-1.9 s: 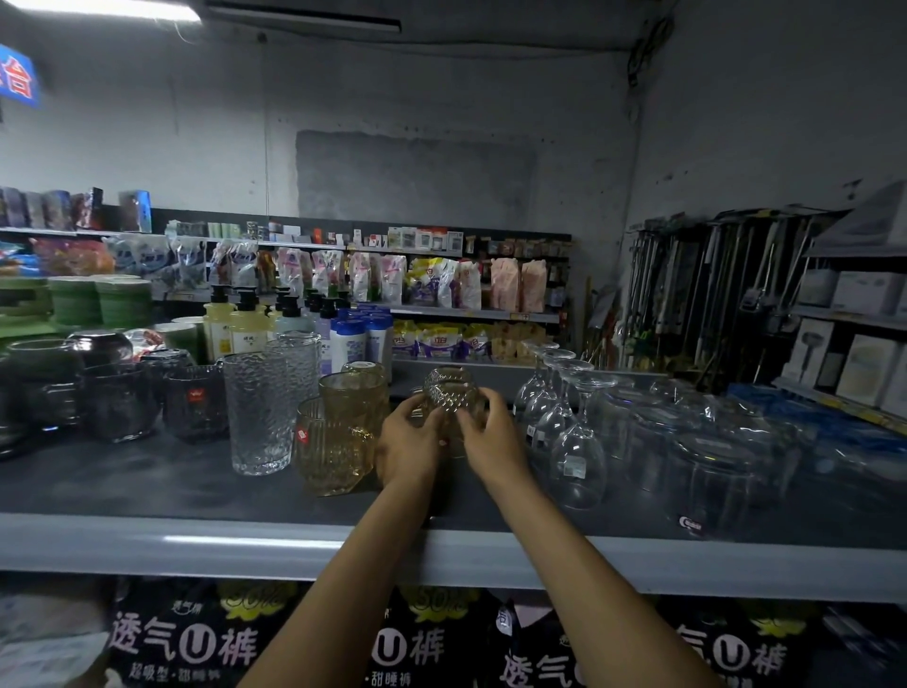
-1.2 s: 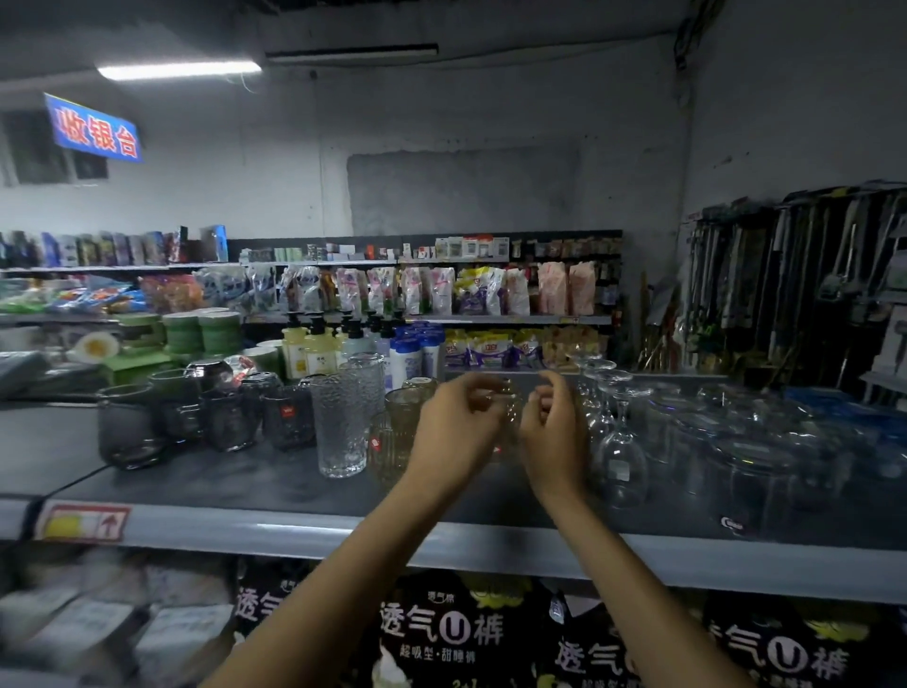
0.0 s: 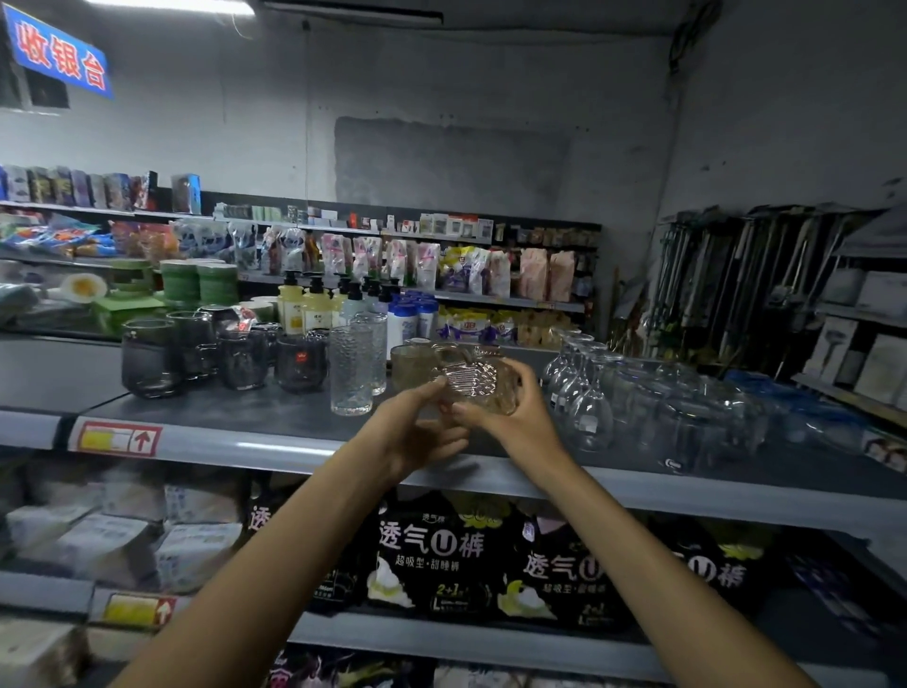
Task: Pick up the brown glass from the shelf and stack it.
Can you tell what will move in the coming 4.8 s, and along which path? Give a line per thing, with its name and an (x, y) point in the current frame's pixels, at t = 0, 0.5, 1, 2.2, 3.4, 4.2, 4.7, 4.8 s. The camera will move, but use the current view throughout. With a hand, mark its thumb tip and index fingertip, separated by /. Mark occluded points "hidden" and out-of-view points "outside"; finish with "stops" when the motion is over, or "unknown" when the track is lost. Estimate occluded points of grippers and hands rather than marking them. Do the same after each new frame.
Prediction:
amber glass mug with handle: (473, 380) (499, 404) stops
left hand: (453, 385)/(460, 399) (473, 402)/(464, 363) (462, 409)/(463, 398) (448, 404)/(450, 394) (462, 405)/(459, 378) (455, 405)/(462, 377) (455, 403)/(450, 398) (452, 402)/(449, 397)
right hand: (457, 411)/(492, 366) (484, 418)/(515, 369) (485, 411)/(509, 381) (490, 411)/(515, 391) (483, 388)/(509, 351) (468, 370)/(492, 362) (482, 410)/(513, 384) (481, 409)/(511, 386)

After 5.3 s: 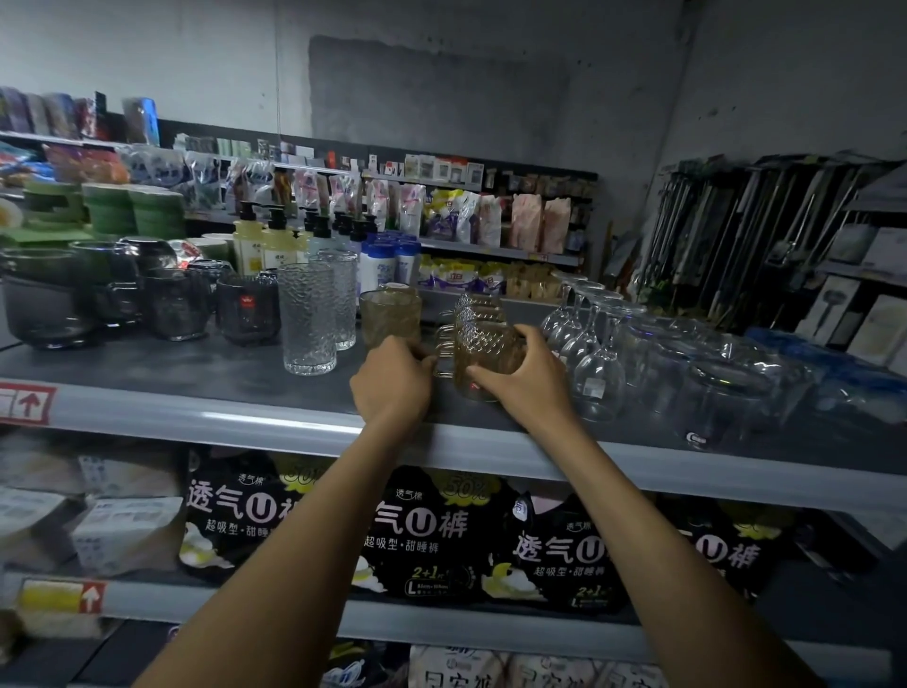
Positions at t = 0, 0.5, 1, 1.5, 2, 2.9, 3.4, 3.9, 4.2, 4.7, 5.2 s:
brown textured glass tumbler: (390, 319) (390, 319) (390, 319) (390, 319) (386, 322) (347, 236) (395, 305) (390, 351) (391, 348) (391, 338) (391, 327)
left hand: (431, 353)/(426, 354) (443, 352)/(442, 331) (438, 352)/(433, 337) (417, 343)/(416, 327) (380, 334)/(381, 284) (335, 248)/(309, 180) (398, 297)/(407, 253) (421, 327)/(405, 298) (413, 331)/(392, 302) (396, 351)/(364, 329) (386, 338)/(367, 333)
right hand: (469, 370)/(503, 334) (471, 370)/(502, 317) (477, 370)/(508, 325) (483, 340)/(498, 304) (400, 318)/(393, 313) (373, 273)/(371, 249) (379, 343)/(430, 290) (372, 367)/(394, 343) (378, 376)/(392, 346) (392, 335)/(397, 297) (390, 322)/(408, 301)

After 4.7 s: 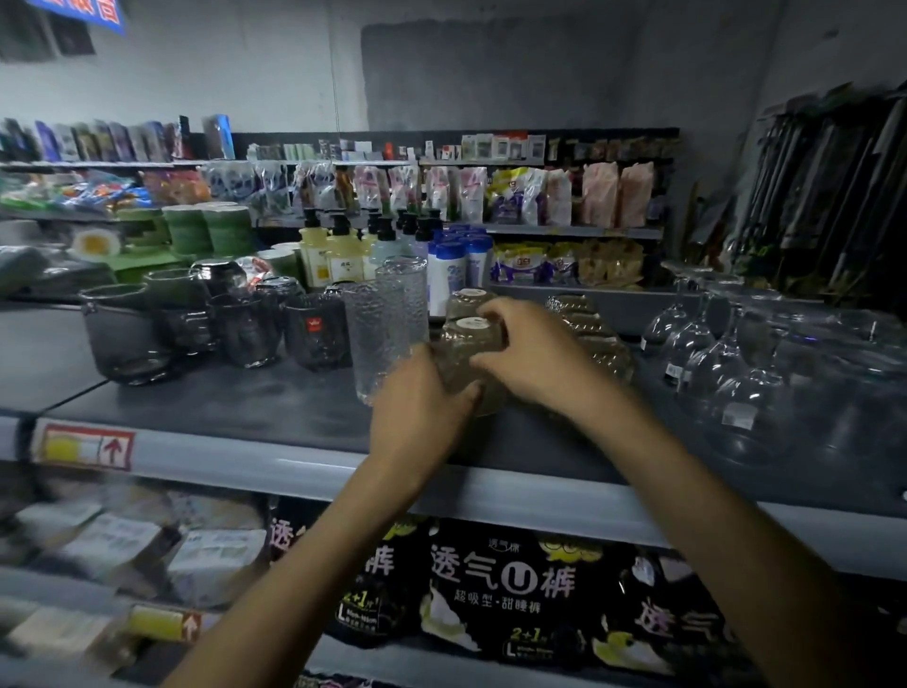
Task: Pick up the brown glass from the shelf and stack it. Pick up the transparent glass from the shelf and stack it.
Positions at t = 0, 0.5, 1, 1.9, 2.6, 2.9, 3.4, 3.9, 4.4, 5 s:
brown textured glass tumbler: (472, 362) (472, 346) (470, 345) (473, 345) (473, 346) (473, 347) (478, 349) (479, 345) (471, 351) (471, 351)
tall clear textured glass: (407, 302) (407, 302) (407, 302) (407, 302) (407, 302) (407, 302) (407, 302) (407, 302) (403, 308) (365, 316)
tall clear textured glass: (380, 342) (380, 342) (380, 342) (380, 342) (380, 342) (380, 342) (380, 342) (380, 342) (375, 349) (210, 347)
left hand: (480, 379)/(440, 352) (466, 362)/(443, 355) (465, 366)/(446, 362) (471, 369)/(447, 299) (470, 369)/(448, 348) (470, 366)/(447, 356) (457, 371)/(448, 325) (474, 360)/(442, 315) (406, 328)/(386, 282) (233, 333)/(204, 312)
right hand: (474, 361)/(478, 313) (470, 342)/(488, 314) (466, 342)/(474, 304) (526, 303)/(480, 292) (494, 336)/(473, 311) (483, 338)/(476, 311) (478, 336)/(475, 312) (472, 332)/(471, 306) (416, 295)/(395, 268) (336, 317)/(354, 311)

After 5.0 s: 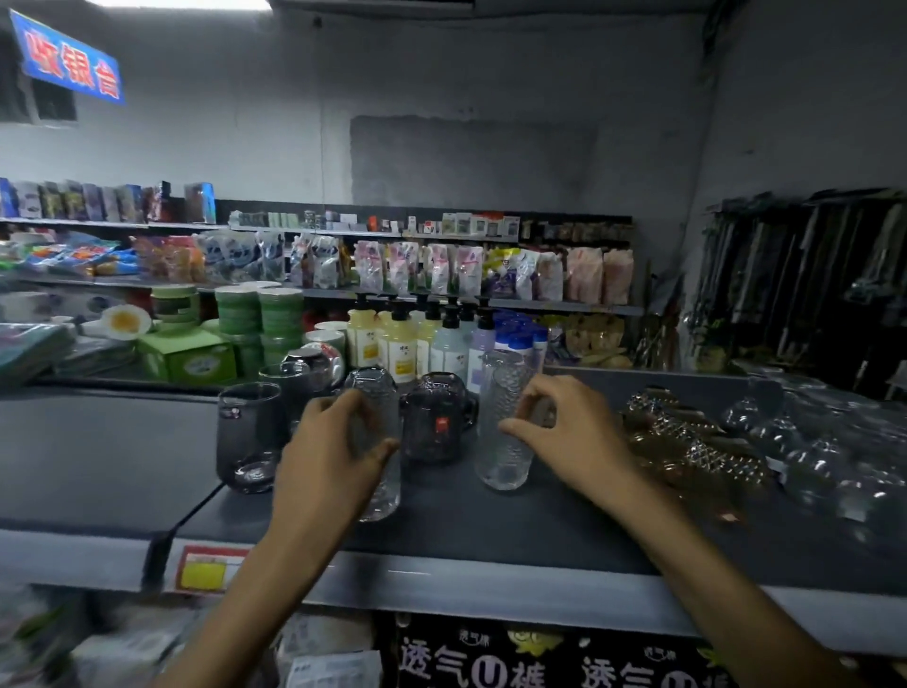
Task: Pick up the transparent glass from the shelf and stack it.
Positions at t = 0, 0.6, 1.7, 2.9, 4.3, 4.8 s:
tall clear textured glass: (507, 418) (526, 451) (540, 444) (519, 408) (511, 425) (514, 423)
tall clear textured glass: (368, 454) (351, 441) stops
left hand: (400, 441)/(374, 421) (394, 463)/(367, 405) (549, 435)/(513, 384) (524, 393)/(503, 356) (525, 408)/(491, 382) (534, 408)/(493, 361)
right hand: (499, 424)/(524, 419) (546, 451)/(563, 444) (509, 479)/(538, 431) (515, 435)/(530, 396) (506, 373)/(506, 353) (549, 361)/(536, 339)

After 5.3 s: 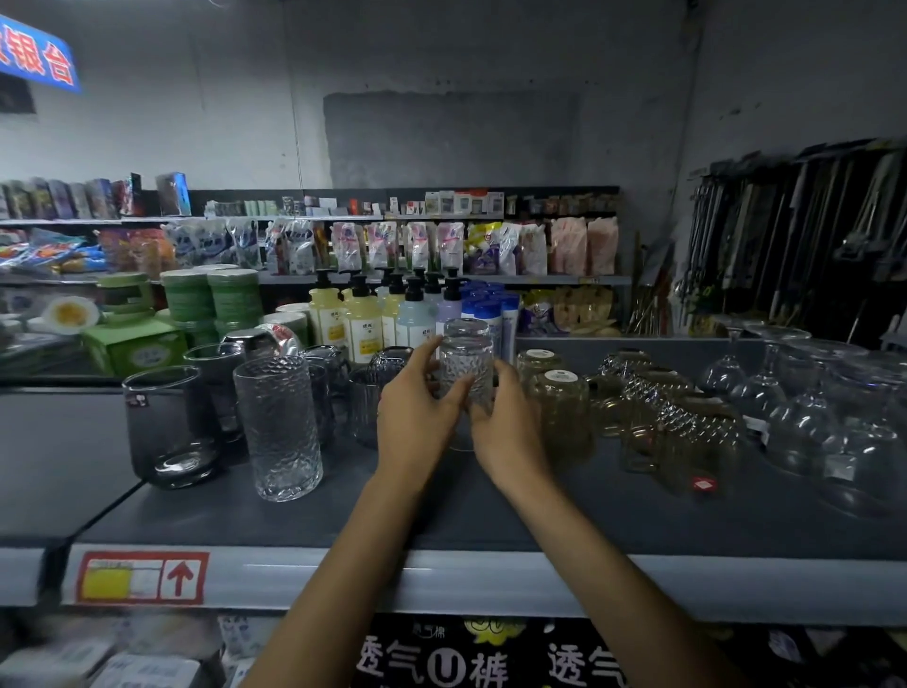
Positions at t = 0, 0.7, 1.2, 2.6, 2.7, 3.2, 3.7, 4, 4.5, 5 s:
tall clear textured glass: (466, 390) (469, 388) (467, 384) (464, 369) stops
tall clear textured glass: (279, 428) (279, 428) (279, 428) (284, 418) (282, 417) (335, 405) (495, 425) (486, 420) (474, 418) (472, 411)
left hand: (471, 374)/(440, 332) (471, 387)/(442, 375) (467, 391)/(440, 375) (312, 411)/(285, 353) (307, 417)/(283, 379) (302, 388)/(304, 406) (487, 485)/(464, 426) (494, 463)/(468, 420) (481, 456)/(444, 431) (466, 443)/(442, 414)
right hand: (475, 404)/(493, 360) (471, 429)/(494, 401) (463, 423)/(489, 401) (267, 470)/(296, 437) (263, 477)/(300, 435) (342, 448)/(377, 404) (469, 415)/(501, 376) (459, 403)/(495, 371) (458, 417)/(491, 404) (466, 438)/(488, 436)

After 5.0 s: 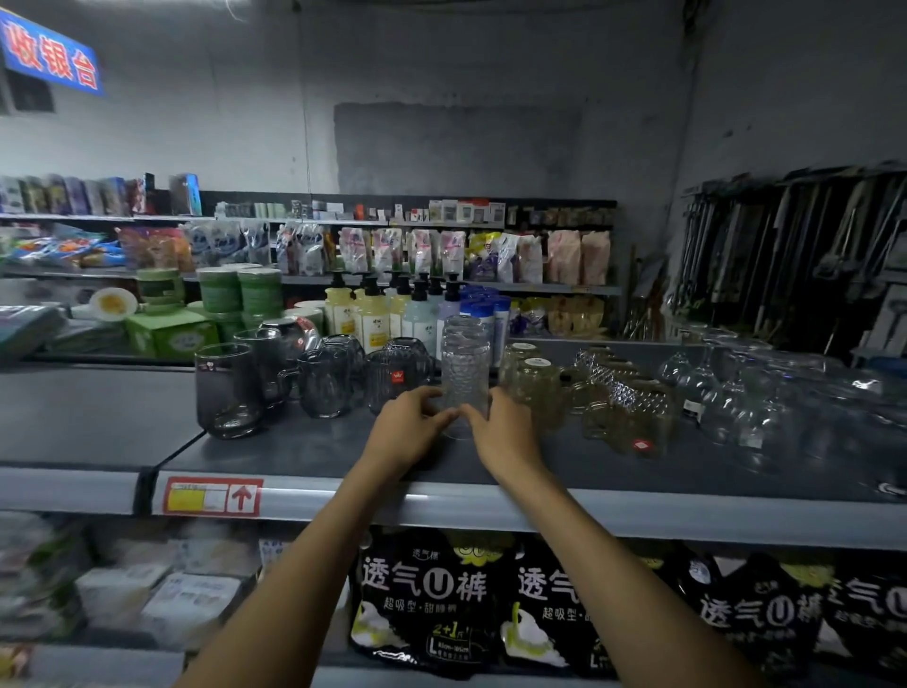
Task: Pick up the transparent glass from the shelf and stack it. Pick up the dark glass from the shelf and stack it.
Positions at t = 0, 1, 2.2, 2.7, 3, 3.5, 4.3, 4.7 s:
dark glass mug with red sticker: (391, 382) (391, 382) (391, 382) (391, 382) (388, 383) (377, 381) (373, 408) (389, 375)
left hand: (459, 409)/(440, 388) (455, 398)/(439, 382) (458, 403)/(438, 385) (420, 389)/(418, 374) (378, 389)/(378, 353) (369, 382)/(370, 366) (351, 433)/(352, 433) (354, 400)/(347, 378)
right hand: (459, 405)/(477, 406) (464, 410)/(487, 375) (463, 414)/(483, 386) (482, 385)/(482, 359) (398, 399)/(393, 369) (384, 404)/(382, 346) (374, 409)/(395, 382) (376, 412)/(371, 342)

